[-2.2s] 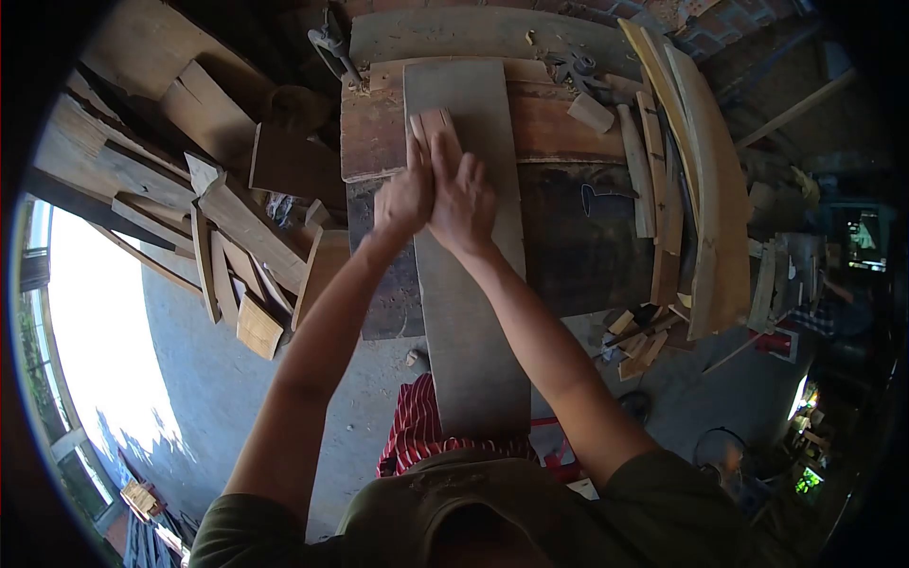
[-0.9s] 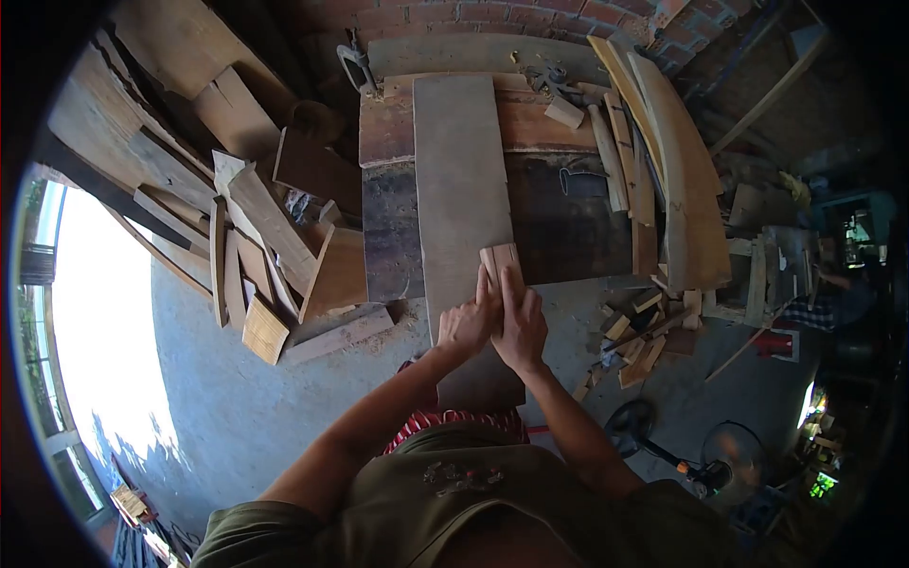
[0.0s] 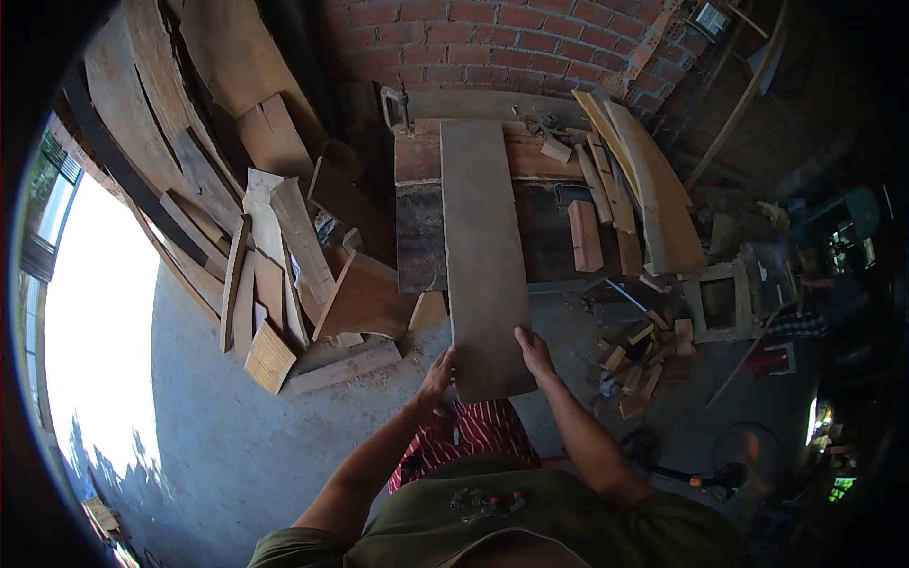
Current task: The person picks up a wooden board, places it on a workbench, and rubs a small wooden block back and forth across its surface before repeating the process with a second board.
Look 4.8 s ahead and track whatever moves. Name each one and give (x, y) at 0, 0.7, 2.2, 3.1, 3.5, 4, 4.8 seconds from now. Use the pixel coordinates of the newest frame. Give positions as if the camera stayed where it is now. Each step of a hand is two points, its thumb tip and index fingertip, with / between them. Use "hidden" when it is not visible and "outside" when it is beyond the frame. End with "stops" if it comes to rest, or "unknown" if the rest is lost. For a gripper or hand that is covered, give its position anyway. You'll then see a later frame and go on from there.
long flat wooden board: (484, 248) (509, 274) (462, 267) (494, 249) (502, 243) (484, 245) (482, 255)
left hand: (452, 346)/(457, 350) (510, 352)/(532, 364) (486, 283)/(487, 287) (502, 268)/(509, 265) (484, 240)/(490, 248) (463, 299)/(449, 270) (473, 347)/(461, 343)
right hand: (517, 325)/(520, 331) (557, 372)/(575, 361) (538, 393)/(547, 362) (587, 364)/(574, 377) (573, 348)/(560, 362) (533, 348)/(528, 360) (526, 352)/(527, 357)

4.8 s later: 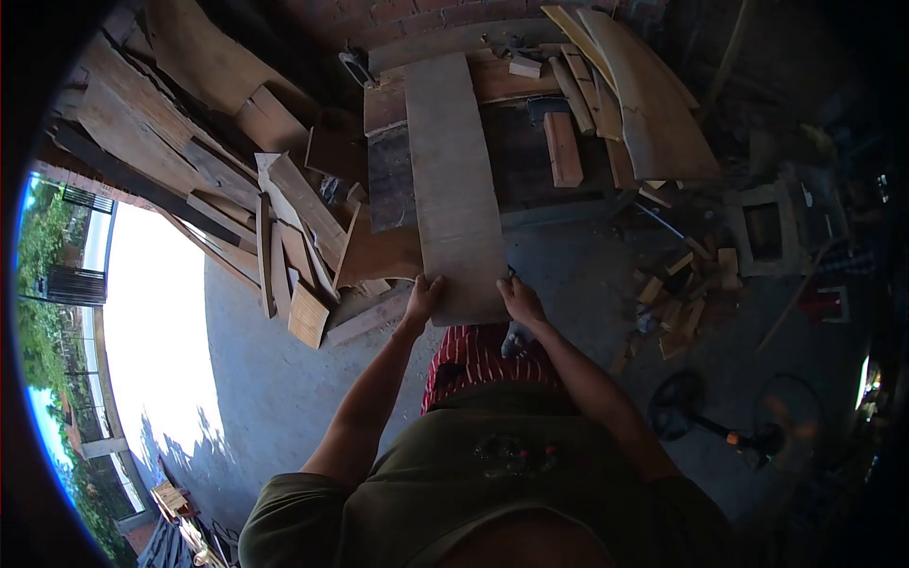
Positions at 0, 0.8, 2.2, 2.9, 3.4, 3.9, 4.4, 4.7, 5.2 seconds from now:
long flat wooden board: (454, 185) (458, 173) (447, 153) stops
small wooden sanding block: (562, 148) (560, 144) (453, 87) (414, 72) (426, 145) (445, 78) (451, 103) (447, 181) (416, 62)
left hand: (442, 276)/(437, 275) (441, 278)/(425, 289) (447, 88)/(433, 76) (407, 74)/(399, 64) (423, 166)/(401, 145) (437, 93)/(426, 71) (443, 130)/(427, 100) (451, 217)/(424, 188) (406, 64)/(397, 49)
right hand: (498, 278)/(507, 285) (552, 155)/(577, 133) (444, 105)/(447, 74) (403, 84)/(404, 58) (431, 177)/(420, 134) (439, 102)/(439, 69) (447, 137)/(444, 96) (454, 226)/(443, 178) (404, 79)/(405, 54)

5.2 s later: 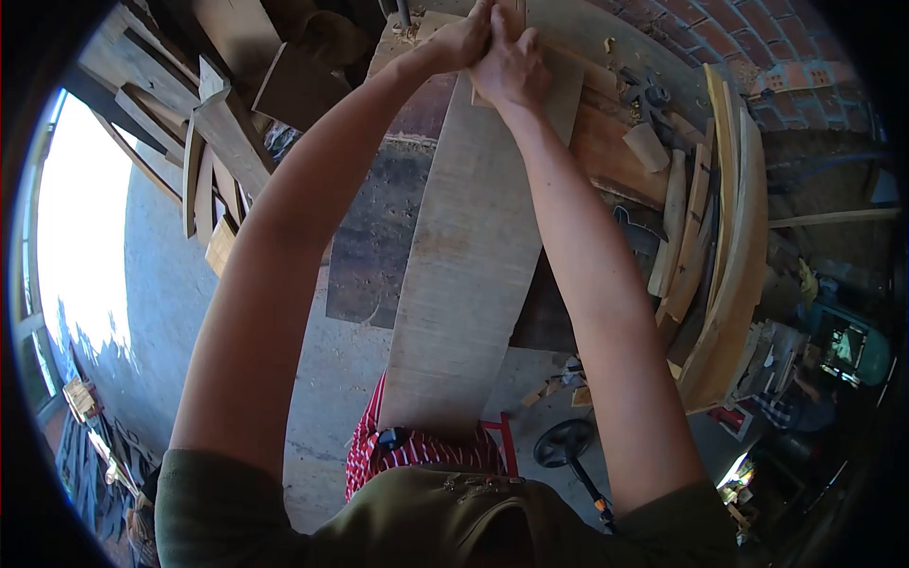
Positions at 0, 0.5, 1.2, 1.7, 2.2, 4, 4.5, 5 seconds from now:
long flat wooden board: (469, 227) (469, 227) (469, 227) (469, 227) (469, 227) hidden (457, 306) (467, 287)
small wooden sanding block: (503, 35) (412, 347) (495, 204) (558, 132) (562, 132) (593, 294) stops
left hand: (483, 26)/outside (411, 388)/(370, 344) (479, 238)/(470, 170) (550, 137)/(551, 87) (550, 146)/(552, 89) unknown
right hand: (468, 59)/(496, 14) (417, 402)/(408, 371) (478, 264)/(514, 207) (535, 156)/(578, 109) (532, 165)/(575, 117) unknown

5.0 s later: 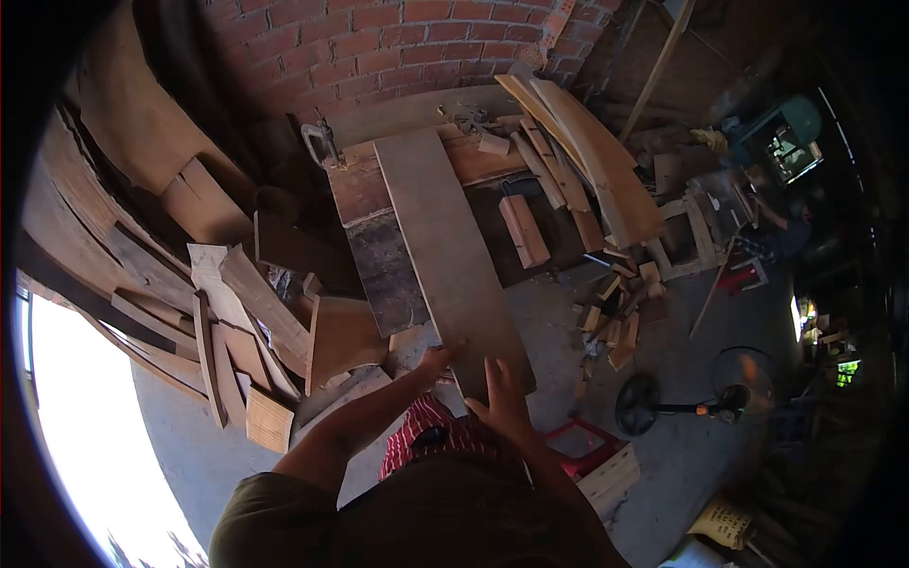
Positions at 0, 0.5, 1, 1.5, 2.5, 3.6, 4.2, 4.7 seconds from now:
long flat wooden board: (450, 258) (479, 261) (524, 294) (483, 293) (443, 261) (441, 249) stops
small wooden sanding block: (523, 231) (523, 231) (523, 231) (523, 231) (523, 231) (516, 224) (466, 273) (431, 150)
left hand: (464, 341)/(461, 348) (514, 349)/(518, 367) (503, 319)/(528, 328) (465, 316)/(467, 326) (451, 325)/(456, 338) (440, 329)/(423, 318) (482, 293)/(451, 276) (438, 153)/(419, 136)
right hand: (469, 399)/(489, 359) (526, 393)/(538, 356) (594, 409)/(596, 375) (580, 386)/(567, 354) (515, 328)/(512, 342) (519, 246)/(532, 216) (479, 309)/(480, 271) (432, 180)/(442, 163)

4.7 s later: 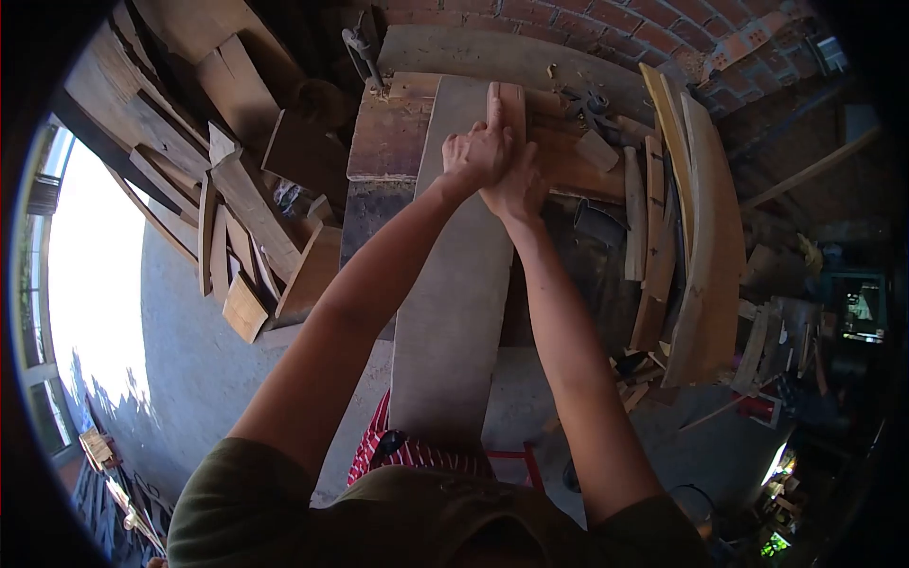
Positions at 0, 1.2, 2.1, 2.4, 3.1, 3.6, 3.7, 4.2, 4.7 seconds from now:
small wooden sanding block: (507, 121) (503, 148) (459, 102) (431, 266) (502, 93) (474, 278) (463, 342) (528, 119) (489, 237)
left hand: (508, 134)/(493, 97) (510, 167)/(487, 117) (460, 97)/(427, 57) (444, 306)/(405, 252) (513, 103)/(494, 63) (489, 319)/(461, 257) (476, 382)/(448, 323) (543, 123)/(526, 78) (503, 275)/(478, 212)
right hand: (486, 165)/(512, 147) (480, 191)/(508, 172) (437, 124)/(457, 106) (429, 331)/(446, 311) (475, 121)/(504, 104) (457, 343)/(484, 324) (453, 398)/(480, 382) (497, 142)/(529, 121) (467, 303)/(501, 273)

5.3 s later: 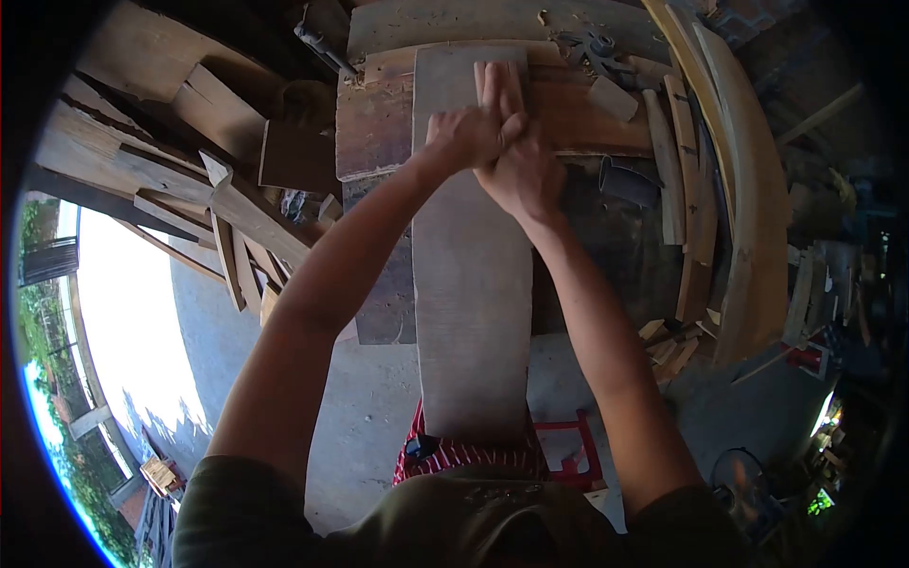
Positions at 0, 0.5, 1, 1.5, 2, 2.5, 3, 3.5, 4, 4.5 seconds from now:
small wooden sanding block: (501, 99) (480, 187) (428, 197) (424, 120) (443, 344) (491, 36) (490, 330) (498, 60) (488, 244) (433, 185)
left hand: (526, 120)/(486, 67) (507, 218)/(456, 157) (456, 224)/(399, 174) (444, 134)/(402, 88) (473, 373)/(418, 322) (518, 44)/(482, 11) (513, 373)/(467, 310) (532, 68)/(497, 25) (518, 278)/(469, 214) (465, 207)/(413, 153)
right hand: (479, 150)/(509, 109) (471, 252)/(491, 190) (437, 256)/(437, 195) (413, 169)/(429, 119) (452, 399)/(457, 352) (459, 72)/(498, 30) (482, 392)/(504, 347) (471, 96)/(505, 54) (477, 309)/(496, 249) (430, 239)/(440, 181)

